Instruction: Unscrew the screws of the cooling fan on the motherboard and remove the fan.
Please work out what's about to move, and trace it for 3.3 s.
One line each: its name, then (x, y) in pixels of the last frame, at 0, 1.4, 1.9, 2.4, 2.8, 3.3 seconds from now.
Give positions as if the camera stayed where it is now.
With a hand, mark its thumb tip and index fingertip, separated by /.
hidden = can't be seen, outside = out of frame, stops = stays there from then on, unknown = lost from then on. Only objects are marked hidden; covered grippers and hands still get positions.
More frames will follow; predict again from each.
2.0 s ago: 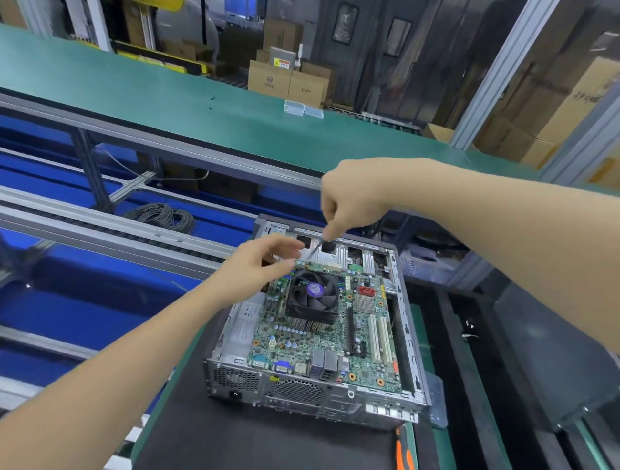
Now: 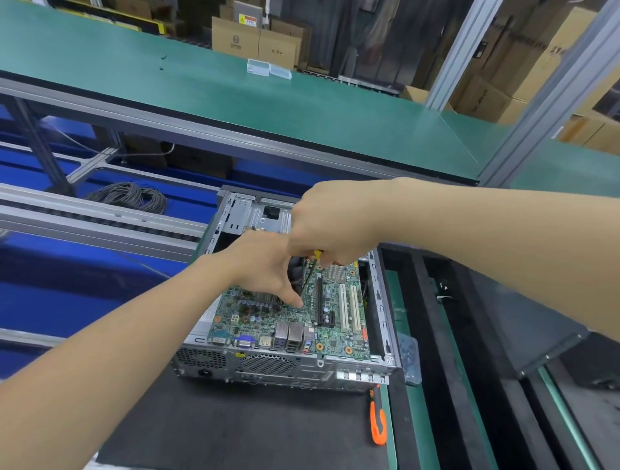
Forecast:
left hand: (305, 306)/(289, 273) (318, 259)/(328, 256) (318, 263)/(326, 270) (322, 268)/(315, 264) (316, 266)/(330, 273) (318, 270)/(326, 273)
right hand: (324, 253)/(322, 247) (326, 243)/(320, 240) (313, 241)/(338, 241) (315, 263)/(315, 242) (318, 245)/(336, 244) (307, 259)/(319, 244)

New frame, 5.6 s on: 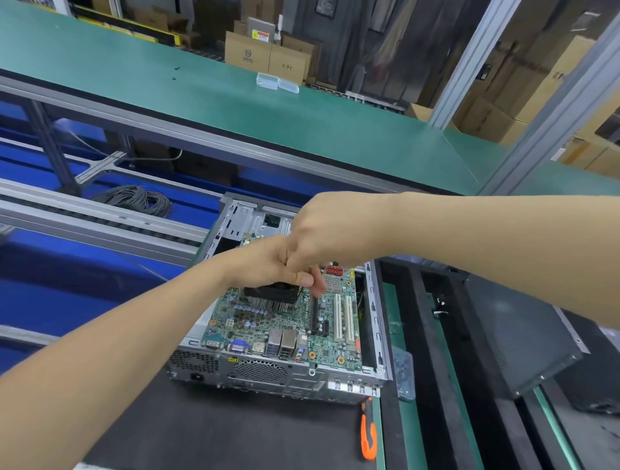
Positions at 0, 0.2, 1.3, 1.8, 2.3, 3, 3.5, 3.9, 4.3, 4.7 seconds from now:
yellow and black screwdriver: hidden (319, 255) (319, 256) (305, 257) (314, 252) (313, 255) (300, 197) (253, 208) (256, 215) (255, 217)
left hand: (315, 279)/(324, 281) (316, 277)/(324, 285) (314, 279)/(324, 279) (313, 280)/(320, 281) (313, 274)/(323, 282) (311, 271)/(321, 278) (292, 217)/(307, 216) (244, 240)/(256, 237) (241, 247)/(245, 252) (246, 261)/(248, 256)

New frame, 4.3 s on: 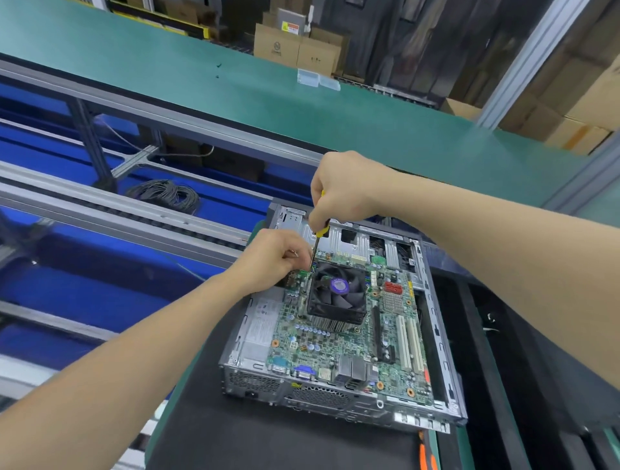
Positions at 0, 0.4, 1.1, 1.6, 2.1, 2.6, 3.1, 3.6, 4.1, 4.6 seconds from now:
left hand: (298, 262)/(306, 270) (305, 278)/(309, 273) (319, 261)/(328, 264) (314, 263)/(310, 266) (318, 262)/(323, 264) (320, 245)/(325, 261) (320, 252)/(316, 257) (325, 254)/(315, 254) (320, 247)/(331, 250) (326, 251)/(328, 244)
right hand: (313, 226)/(330, 215) (316, 228)/(333, 221) (299, 212)/(333, 221) (313, 225)/(342, 231) (319, 240)/(326, 230) (305, 208)/(351, 229) (330, 231)/(332, 223) (298, 204)/(343, 216) (311, 221)/(340, 220) (332, 224)/(326, 228)

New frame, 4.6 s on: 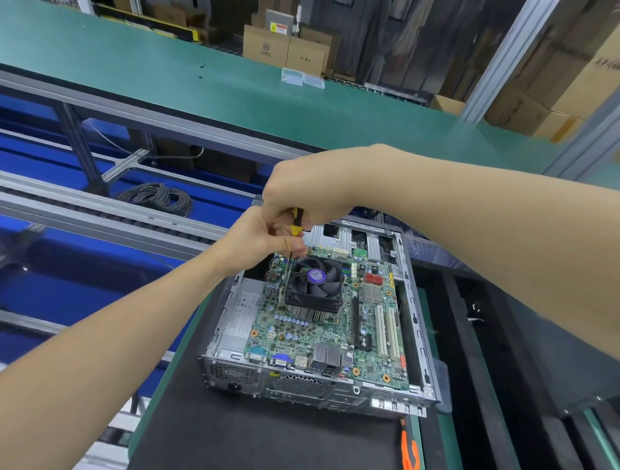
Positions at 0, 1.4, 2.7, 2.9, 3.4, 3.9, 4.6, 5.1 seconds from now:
left hand: (302, 242)/(303, 236) (303, 244)/(299, 234) (299, 238)/(305, 233) (289, 233)/(308, 226) (303, 242)/(292, 230) (295, 237)/(319, 223) (305, 242)/(315, 221) (296, 240)/(303, 240)
right hand: (304, 215)/(297, 219) (260, 218)/(309, 218) (283, 195)/(308, 196) (285, 196)/(302, 197) (300, 211)/(293, 218) (288, 205)/(310, 213) (274, 213)/(304, 201) (287, 219)/(304, 210)

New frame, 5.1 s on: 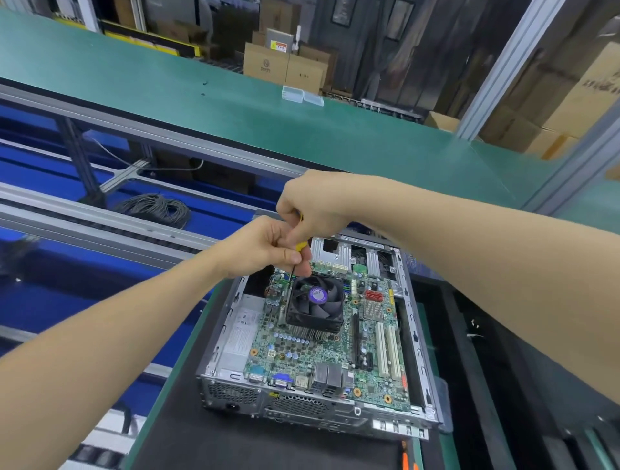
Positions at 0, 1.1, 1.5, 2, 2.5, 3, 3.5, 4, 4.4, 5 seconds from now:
yellow and black screwdriver: (300, 246) (299, 235) (308, 248) (358, 251) (341, 244) (300, 240) (300, 244) (295, 246) stops
left hand: (297, 258)/(304, 258) (299, 265)/(305, 265) (310, 276)/(311, 259) (312, 330)/(322, 275) (289, 256)/(295, 233) (284, 266)/(292, 263) (288, 269)/(292, 268) (287, 265)/(296, 264) (289, 258)/(297, 265) (295, 264)/(280, 263)
right hand: (289, 237)/(306, 229) (297, 246)/(301, 233) (317, 239)/(308, 236) (360, 257)/(375, 267) (343, 240)/(358, 239) (293, 233)/(307, 227) (290, 236)/(306, 233) (294, 241)/(294, 236) (282, 220)/(303, 233) (297, 241)/(291, 234)

